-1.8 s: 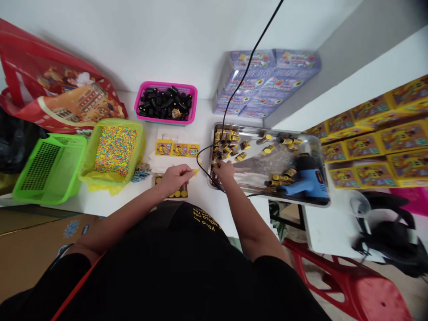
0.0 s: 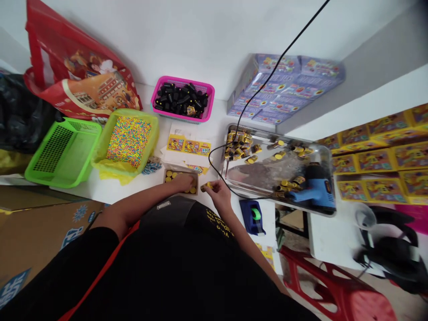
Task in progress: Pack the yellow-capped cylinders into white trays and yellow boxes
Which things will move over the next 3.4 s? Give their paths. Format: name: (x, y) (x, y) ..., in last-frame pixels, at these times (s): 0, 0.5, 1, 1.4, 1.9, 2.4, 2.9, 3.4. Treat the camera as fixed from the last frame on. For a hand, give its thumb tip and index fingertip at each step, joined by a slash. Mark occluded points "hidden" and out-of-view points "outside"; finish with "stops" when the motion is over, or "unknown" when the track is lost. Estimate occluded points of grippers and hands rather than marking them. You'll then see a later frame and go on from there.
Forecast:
yellow-capped black cylinder: (206, 186) (193, 181) hidden hidden hidden hidden hidden hidden
yellow-capped black cylinder: (252, 160) (252, 160) (252, 160) (252, 159) (242, 150) (238, 157) hidden hidden
yellow-capped black cylinder: hidden hidden hidden hidden (233, 147) (227, 151) (209, 163) (176, 185)
left hand: (191, 183)/(190, 184) (184, 177)/(186, 175) (188, 182)/(192, 177) (193, 186)/(195, 185) (233, 163)/(233, 157) (232, 168)/(231, 159) (245, 180)/(246, 174) (182, 194)/(181, 182)
right hand: (204, 185)/(210, 186) (192, 179)/(192, 179) (211, 181)/(210, 183) (250, 162)/(251, 160) (239, 148)/(244, 150) (233, 159)/(236, 161) unknown

